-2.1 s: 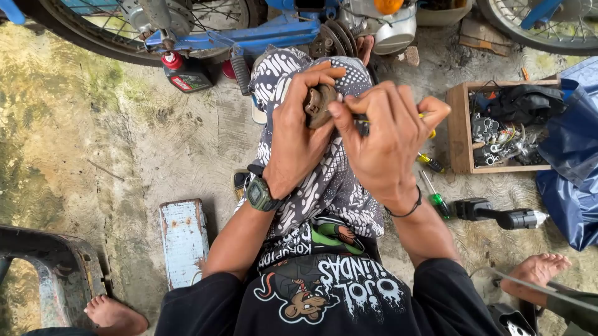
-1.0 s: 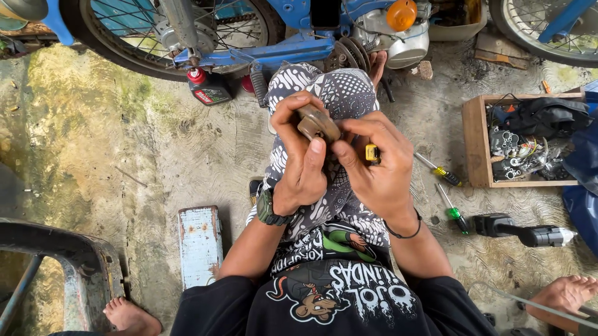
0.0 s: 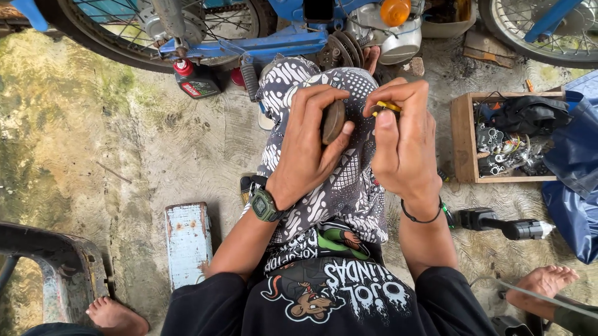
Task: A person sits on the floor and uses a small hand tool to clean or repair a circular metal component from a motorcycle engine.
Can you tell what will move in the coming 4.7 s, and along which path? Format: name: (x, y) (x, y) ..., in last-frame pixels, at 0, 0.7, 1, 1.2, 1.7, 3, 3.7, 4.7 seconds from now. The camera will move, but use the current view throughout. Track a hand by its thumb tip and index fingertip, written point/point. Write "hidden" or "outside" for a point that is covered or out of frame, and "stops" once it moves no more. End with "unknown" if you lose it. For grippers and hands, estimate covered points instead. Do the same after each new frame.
round brown metal engine part: (334, 121) (315, 140) (321, 140) (323, 137) (315, 131) stops
yellow utility knife: (386, 109) (361, 121) (370, 124) (368, 122) (356, 125) (358, 122) stops
left hand: (351, 121)/(347, 92) (336, 133)/(324, 120) (341, 132)/(330, 126) (343, 120)/(334, 123) (339, 116)/(326, 121) stops
right hand: (388, 106)/(378, 101) (331, 112)/(345, 121) (342, 100)/(369, 129) (339, 92)/(366, 127) (332, 94)/(355, 129) (337, 90)/(354, 128) (337, 87)/(353, 126) (333, 91)/(357, 125)

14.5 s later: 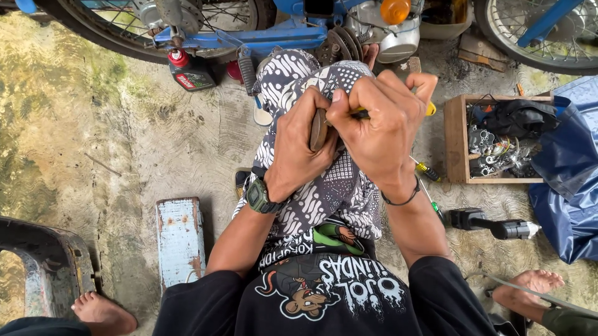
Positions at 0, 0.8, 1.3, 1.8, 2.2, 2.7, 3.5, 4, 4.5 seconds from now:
round brown metal engine part: (319, 130) (315, 127) (318, 130) (317, 132) (314, 146) (319, 151) (318, 135) (319, 132) (319, 128)
yellow utility knife: (361, 114) (355, 106) (359, 106) (359, 109) (395, 119) (366, 131) (375, 142) (368, 154) (365, 138)
left hand: (332, 120)/(326, 119) (328, 116)/(320, 117) (336, 119)/(328, 120) (336, 122)/(327, 121) (346, 141)/(334, 130) (333, 153)/(342, 141) (348, 128)/(333, 110) (342, 127)/(343, 103) (342, 124)/(341, 103)
right hand: (335, 86)/(357, 120) (333, 76)/(353, 115) (339, 74)/(355, 113) (339, 81)/(354, 117) (382, 90)/(371, 116) (383, 112)/(367, 134) (371, 136)/(364, 128) (348, 139)/(345, 138) (341, 124)/(338, 123)

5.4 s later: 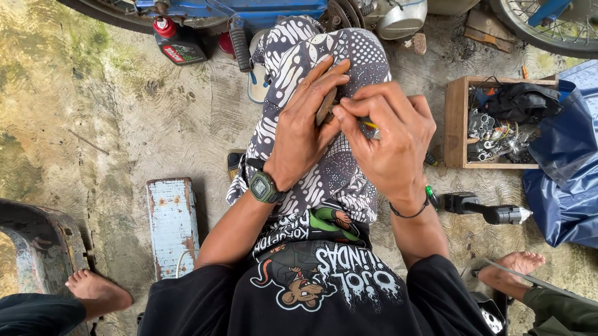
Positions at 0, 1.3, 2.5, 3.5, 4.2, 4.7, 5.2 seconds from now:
round brown metal engine part: (327, 106) (323, 104) (324, 106) (303, 108) (308, 99) (312, 97) (308, 103)
yellow utility knife: (370, 125) (364, 124) (366, 119) (339, 125) (335, 118) (337, 123) (336, 125)
left hand: (351, 111)/(347, 78) (349, 111)/(344, 84) (348, 112)/(343, 86) (292, 113)/(317, 86) (291, 99)/(320, 83) (292, 93)/(323, 83) (293, 91)/(323, 86)
right hand: (337, 106)/(349, 110) (334, 103)/(346, 111) (336, 102)/(348, 105) (326, 130)/(317, 103) (316, 112)/(321, 113) (321, 115)/(324, 118) (317, 118)/(320, 119)

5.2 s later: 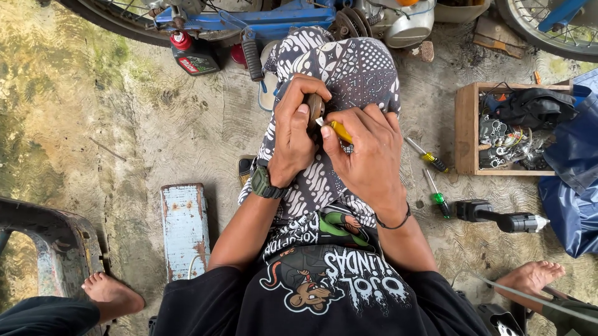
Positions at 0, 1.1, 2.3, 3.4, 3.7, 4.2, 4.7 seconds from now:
round brown metal engine part: (315, 111) (338, 108) (424, 99) (419, 87) (408, 83) (407, 78) (398, 81)
yellow utility knife: (342, 132) (364, 136) (435, 137) (425, 120) (423, 115) (423, 113) (412, 119)
left hand: (300, 100)/(329, 95) (324, 97)/(349, 97) (417, 82)/(431, 92) (420, 69)/(422, 79) (408, 66)/(412, 76) (408, 63)/(410, 72) (392, 66)/(405, 78)
right hand: (324, 126)/(327, 126) (349, 127)/(350, 129) (426, 119)/(426, 123) (423, 103)/(425, 112) (420, 98)/(426, 107) (418, 99)/(423, 104) (401, 102)/(402, 108)

